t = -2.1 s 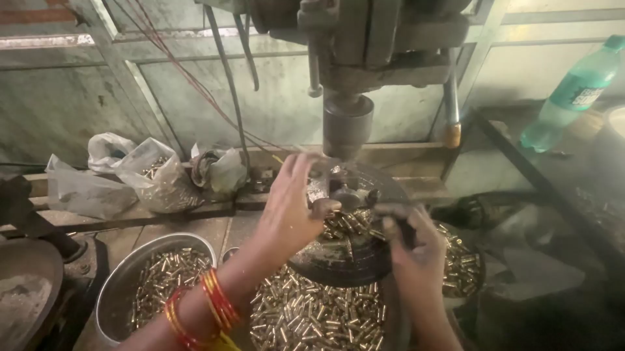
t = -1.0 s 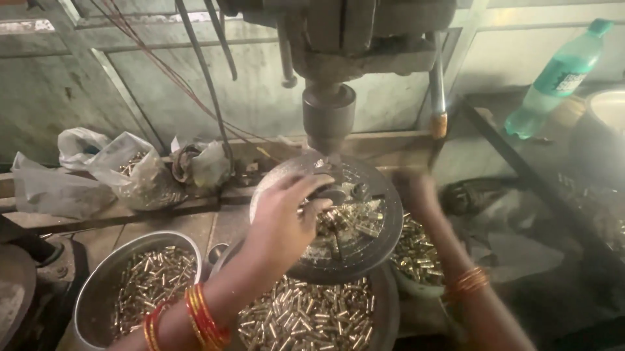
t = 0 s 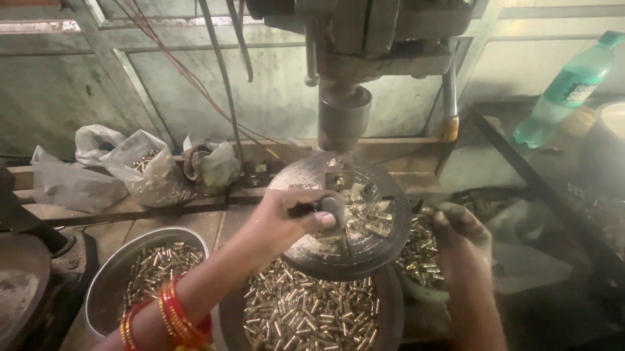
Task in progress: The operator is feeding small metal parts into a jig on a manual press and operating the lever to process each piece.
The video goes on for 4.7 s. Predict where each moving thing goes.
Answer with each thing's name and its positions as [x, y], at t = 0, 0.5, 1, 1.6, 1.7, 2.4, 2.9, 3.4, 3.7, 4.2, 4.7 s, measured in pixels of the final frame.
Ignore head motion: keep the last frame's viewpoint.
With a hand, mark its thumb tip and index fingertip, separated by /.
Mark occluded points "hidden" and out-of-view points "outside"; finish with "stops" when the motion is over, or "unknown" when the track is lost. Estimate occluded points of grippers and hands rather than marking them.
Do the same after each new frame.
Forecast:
round metal disc holder: [331, 211] [347, 217] [331, 208] [316, 197] [318, 197] [346, 196] [346, 203] [348, 200] [347, 191] [323, 209] [337, 207]
small brass pins: [427, 211] [372, 218] [354, 208] [340, 186] [342, 188] hidden hidden hidden hidden hidden hidden
left hand: [330, 221]/[338, 200] [341, 220]/[360, 202] [324, 206]/[334, 213] [319, 204]/[319, 189] [322, 203]/[321, 188] [341, 202]/[339, 180] [336, 205]/[327, 154] [344, 201]/[326, 167] [345, 200]/[347, 176] [328, 219]/[326, 195] [331, 208]/[350, 195]
right hand: [435, 219]/[435, 208] [384, 220]/[384, 210] [367, 210]/[361, 197] [341, 185]/[354, 195] [342, 186]/[353, 195] [383, 225]/[380, 207] [432, 66]/[432, 54] [431, 115]/[432, 117] [410, 241]/[402, 235] [429, 222]/[426, 214] [366, 209]/[369, 197]

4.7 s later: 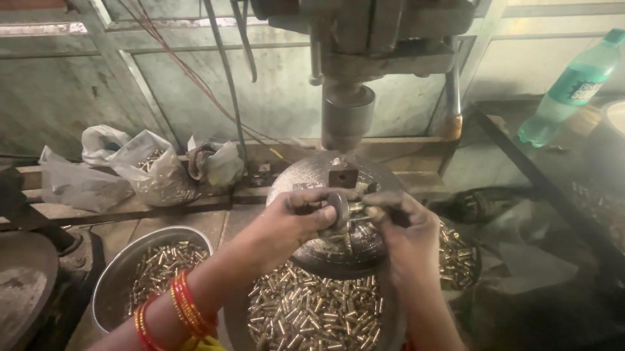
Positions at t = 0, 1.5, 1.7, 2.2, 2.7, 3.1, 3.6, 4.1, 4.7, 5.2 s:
round metal disc holder: [338, 209] [356, 211] [349, 196] [346, 194] [317, 205] [324, 218] [347, 209] [335, 192] [342, 186] [349, 200]
small brass pins: hidden hidden hidden hidden hidden [425, 208] [372, 206] hidden hidden hidden
left hand: [332, 210]/[351, 197] [346, 215]/[328, 163] [339, 199]/[332, 157] [346, 199]/[353, 183] [318, 210]/[318, 190] [323, 223]/[330, 209] [343, 212]/[355, 199] [332, 204]/[334, 185] [334, 188]/[315, 144] [339, 204]/[316, 157]
right hand: [368, 211]/[370, 198] [427, 56]/[445, 49] [432, 117]/[426, 124] [425, 237]/[423, 233] [419, 244]/[421, 243] [436, 208]/[433, 203] [383, 209]/[381, 196] [378, 202]/[378, 184] [443, 135]/[476, 107] [425, 51]/[435, 40]

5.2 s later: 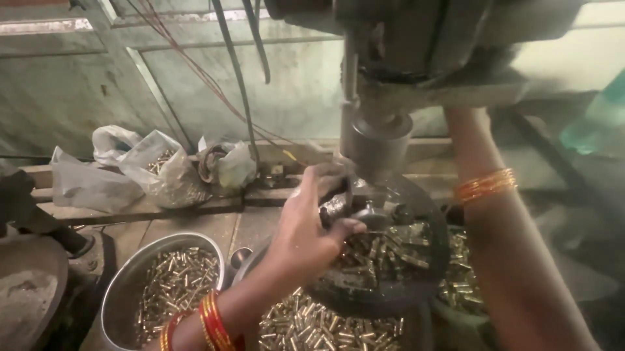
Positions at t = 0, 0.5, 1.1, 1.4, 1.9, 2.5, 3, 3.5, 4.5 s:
round metal disc holder: [371, 220] [367, 211] [349, 222] [352, 220] [355, 209] [366, 208] [366, 208] [368, 209] [354, 218]
left hand: [360, 224]/[335, 172] [363, 219]/[372, 194] [353, 231]/[358, 209] [347, 221]/[361, 208] [350, 222]/[357, 204] [355, 210]/[333, 154] [348, 209]/[331, 174] [361, 211]/[370, 190] [350, 217]/[368, 207]
right hand: [458, 53]/[470, 40] [430, 251]/[429, 249] [436, 240]/[436, 229] [433, 228]/[426, 213] [412, 227]/[407, 206] [457, 182]/[486, 173] [455, 38]/[457, 35] [443, 242]/[435, 242] [399, 221]/[396, 208]

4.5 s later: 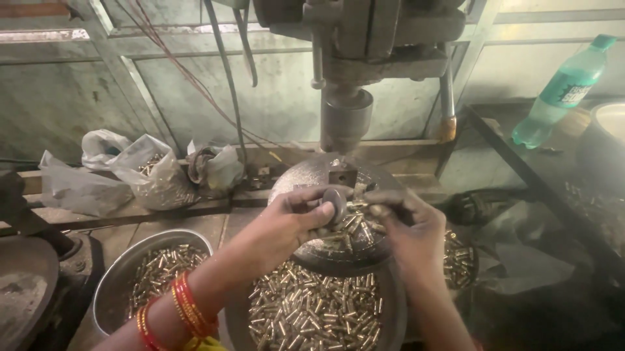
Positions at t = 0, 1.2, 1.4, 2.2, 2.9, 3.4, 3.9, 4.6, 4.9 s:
left hand: [331, 204]/[347, 196] [339, 205]/[342, 184] [336, 200]/[312, 153] [332, 202]/[315, 158] [346, 210]/[350, 192] [323, 211]/[340, 196] [323, 205]/[327, 183] [326, 199]/[311, 151] [327, 205]/[308, 166]
right hand: [375, 208]/[372, 197] [428, 200]/[422, 188] [452, 170]/[458, 164] [418, 84]/[433, 67] [414, 246]/[414, 240] [396, 206]/[392, 196] [383, 203]/[380, 187] [422, 68]/[450, 42] [434, 52]/[436, 35]

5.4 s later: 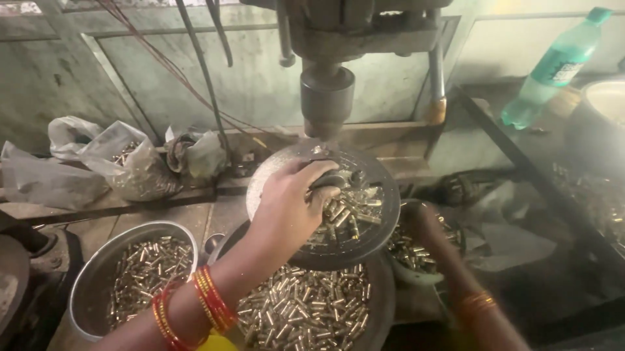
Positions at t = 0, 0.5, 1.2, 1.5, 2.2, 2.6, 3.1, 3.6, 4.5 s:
round metal disc holder: [328, 182] [319, 198] [332, 195] [328, 189] [337, 188] [332, 185] [327, 179] [304, 189] [340, 191]
steel press lever with orange tip: [436, 82] [436, 82] [436, 82] [436, 82] [433, 71] [432, 66] [440, 84] stops
left hand: [335, 191]/[333, 166] [321, 207]/[322, 180] [327, 198]/[339, 191] [323, 199]/[329, 183] [334, 190]/[306, 137] [327, 185]/[299, 147] [336, 187]/[334, 166] [306, 200]/[307, 172] [333, 193]/[344, 199]
right hand: [398, 212]/[393, 216] [403, 222]/[399, 221] [364, 197]/[359, 176] [375, 201]/[368, 188] [410, 34]/[418, 24] [414, 66]/[417, 54] [384, 228]/[384, 228] [418, 207]/[418, 197] [384, 199]/[388, 172]

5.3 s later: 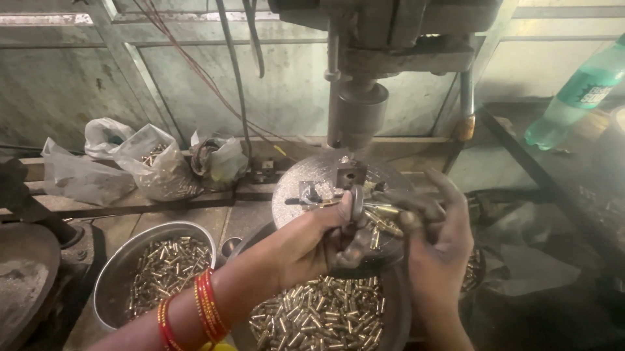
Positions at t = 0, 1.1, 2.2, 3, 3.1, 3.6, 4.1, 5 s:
round metal disc holder: [356, 203] hidden hidden [311, 302] [302, 301] [269, 263] [271, 259] [274, 266]
left hand: [349, 195]/[361, 220] [325, 197]/[338, 185] [309, 235]/[308, 217] [278, 302]/[294, 269] [298, 322]/[314, 271] [289, 282]/[289, 272] [288, 286]/[289, 263] [293, 295]/[294, 272]
right hand: [406, 216]/[430, 173] [389, 225]/[389, 204] outside/[312, 345] [314, 308]/[313, 297] [304, 301]/[310, 292] [323, 326]/[321, 319] [333, 321]/[323, 313] [318, 330]/[308, 318]

